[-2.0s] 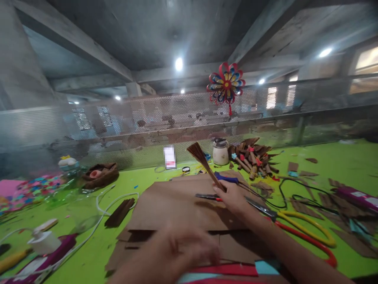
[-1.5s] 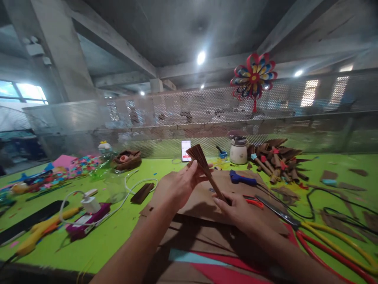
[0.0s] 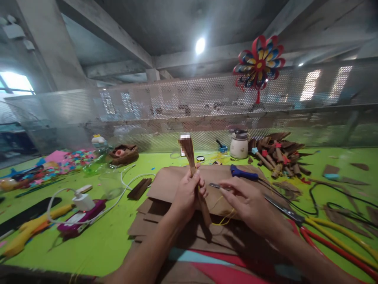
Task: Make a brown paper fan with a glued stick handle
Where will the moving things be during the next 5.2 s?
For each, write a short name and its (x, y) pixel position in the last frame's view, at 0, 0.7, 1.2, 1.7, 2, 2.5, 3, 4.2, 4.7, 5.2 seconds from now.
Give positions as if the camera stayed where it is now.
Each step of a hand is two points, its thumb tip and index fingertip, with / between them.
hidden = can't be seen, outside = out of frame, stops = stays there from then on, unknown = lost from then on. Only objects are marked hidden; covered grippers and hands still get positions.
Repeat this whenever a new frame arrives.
pleated brown paper fan with stick handle: (196, 181) (195, 177) (204, 176) (234, 184) (219, 173) (208, 178) (203, 172) (216, 172) (212, 175) (211, 177)
yellow string: (224, 215) (221, 222) (219, 227) (232, 217) (226, 227) (219, 229) (223, 228) (223, 213) (220, 217) (219, 222)
left hand: (201, 172)/(201, 165) (197, 171)/(202, 169) (208, 179)/(213, 179) (231, 198)/(234, 207) (220, 185)/(224, 192) (207, 180)/(210, 192) (201, 179)/(212, 182) (215, 186)/(217, 184) (209, 183)/(213, 189) (212, 184)/(217, 189)
right hand: (222, 194)/(219, 192) (205, 210)/(216, 226) (216, 201)/(216, 206) (256, 154)/(252, 163) (251, 159)/(250, 168) (215, 194)/(214, 203) (224, 183)/(222, 184) (229, 179)/(233, 183) (222, 190)/(229, 195) (216, 194)/(217, 187)

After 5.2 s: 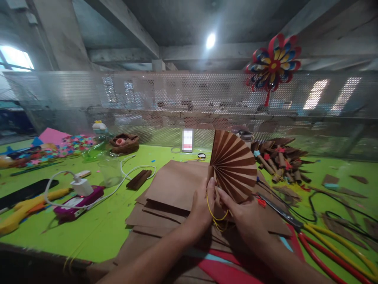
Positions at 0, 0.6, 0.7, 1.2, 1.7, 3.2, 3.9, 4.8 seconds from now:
pleated brown paper fan with stick handle: (216, 174) (208, 173) (205, 173) (220, 176) (230, 178) (240, 168) (209, 165) (168, 170)
yellow string: (219, 219) (224, 226) (226, 225) (236, 226) (237, 232) (246, 224) (230, 239) (240, 213)
left hand: (216, 181)/(221, 187) (218, 182)/(216, 186) (219, 184)/(214, 185) (225, 197)/(220, 207) (234, 202)/(237, 215) (243, 212)/(240, 215) (221, 169)/(222, 167) (186, 164)/(183, 170)
right hand: (221, 191)/(221, 184) (226, 187)/(226, 178) (233, 183)/(234, 171) (232, 181)/(219, 184) (225, 183)/(222, 190) (229, 177)/(230, 190) (208, 196)/(212, 199) (268, 188)/(268, 189)

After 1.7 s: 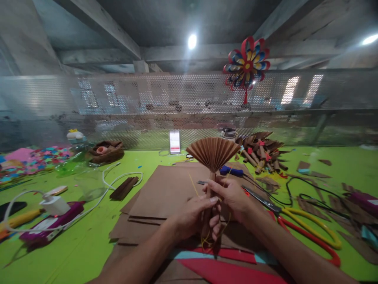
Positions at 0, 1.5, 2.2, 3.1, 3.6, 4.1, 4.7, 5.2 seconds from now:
pleated brown paper fan with stick handle: (212, 177) (221, 166) (188, 169) (150, 178) (152, 171) (166, 181) (168, 189) (165, 205)
yellow string: (220, 229) (229, 219) (208, 238) (222, 210) (223, 222) (224, 243) (224, 243) (228, 221)
left hand: (217, 200)/(221, 212) (227, 208)/(224, 211) (200, 170)/(203, 168) (169, 169)/(165, 175) (179, 164)/(175, 170) (182, 187)/(190, 189) (193, 226)/(203, 184) (188, 212)/(185, 217)
right hand: (207, 182)/(206, 189) (211, 176)/(213, 188) (190, 198)/(194, 201) (248, 182)/(249, 183) (172, 212)/(173, 198) (190, 204)/(186, 204) (195, 205)/(200, 212) (200, 219)/(208, 224)

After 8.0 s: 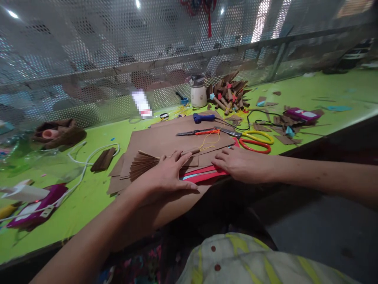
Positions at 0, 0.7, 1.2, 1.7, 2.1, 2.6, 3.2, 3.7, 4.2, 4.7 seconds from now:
small brown paper rectangle: hidden hidden hidden hidden hidden (194, 164) (192, 165) (219, 190) (205, 154) (205, 168)
curved red paper sheet: (206, 175) (196, 141) (200, 138) (198, 131) (193, 118) (193, 121) (191, 123) (214, 171) (214, 181) (214, 181)
light blue paper strip: (194, 175) hidden hidden hidden hidden hidden hidden (171, 180) (162, 185) (162, 185)
large rounded brown paper sheet: (162, 209) (162, 209) (166, 199) (161, 199) (147, 195) (146, 199) (143, 201) (155, 215) stops
left hand: (196, 190)/(194, 154) (185, 165)/(190, 154) (186, 163)/(192, 151) (185, 160)/(188, 158) (182, 149)/(184, 148) (179, 154)/(182, 154) (178, 155)/(182, 155) (192, 171)/(190, 163) (177, 166)/(180, 149) (163, 165)/(167, 166)
right hand: (229, 168)/(217, 167) (214, 138)/(206, 130) (205, 184)/(196, 178) (204, 154)/(204, 156) (190, 145)/(193, 142) (197, 146)/(198, 145) (208, 164)/(206, 165) (243, 177)/(232, 176) (208, 148)/(201, 146) (207, 160)/(200, 160)

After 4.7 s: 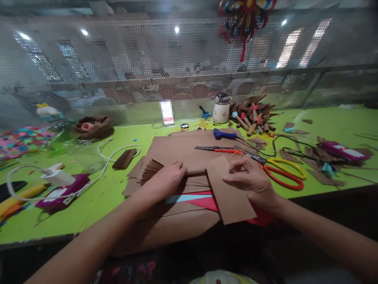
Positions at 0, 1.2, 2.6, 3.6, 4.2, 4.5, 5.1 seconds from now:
pleated brown paper fan with stick handle: (174, 173) (171, 176) (182, 150) (184, 167) stops
yellow string: hidden (214, 164) (175, 171) (232, 161) (197, 174) (199, 181) (202, 184)
small brown paper rectangle: (229, 191) (218, 201) (202, 192) (202, 183) stops
left hand: (181, 175)/(183, 177) (177, 177)/(177, 179) (190, 156)/(190, 157) (190, 166)/(188, 170) (191, 171)/(191, 172) (189, 172)/(192, 171) (188, 173)/(187, 176)
right hand: (231, 182)/(224, 180) (224, 192)/(209, 188) (211, 188)/(198, 179) (212, 173)/(193, 164) (217, 160)/(216, 166) (219, 160)/(215, 161) (224, 159)/(218, 158)

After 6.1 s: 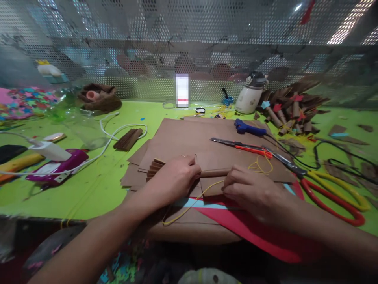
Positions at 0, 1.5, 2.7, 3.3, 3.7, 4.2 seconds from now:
pleated brown paper fan with stick handle: (189, 174) (190, 174) (182, 184) (182, 186) (183, 186) (179, 185)
yellow string: (207, 190) (172, 215) (181, 199) (187, 191) (186, 190) (172, 191)
small brown paper rectangle: (213, 186) (209, 173) (197, 179) (200, 180) (199, 181) (198, 183)
left hand: (198, 176)/(196, 180) (205, 174)/(202, 170) (177, 196)/(177, 186) (158, 193)/(168, 187) (157, 191)/(172, 187) (161, 190)/(169, 184)
right hand: (230, 194)/(227, 203) (212, 162)/(208, 157) (221, 181)/(222, 182) (223, 182)/(224, 183) (221, 186)/(221, 186) (220, 186)/(221, 189)

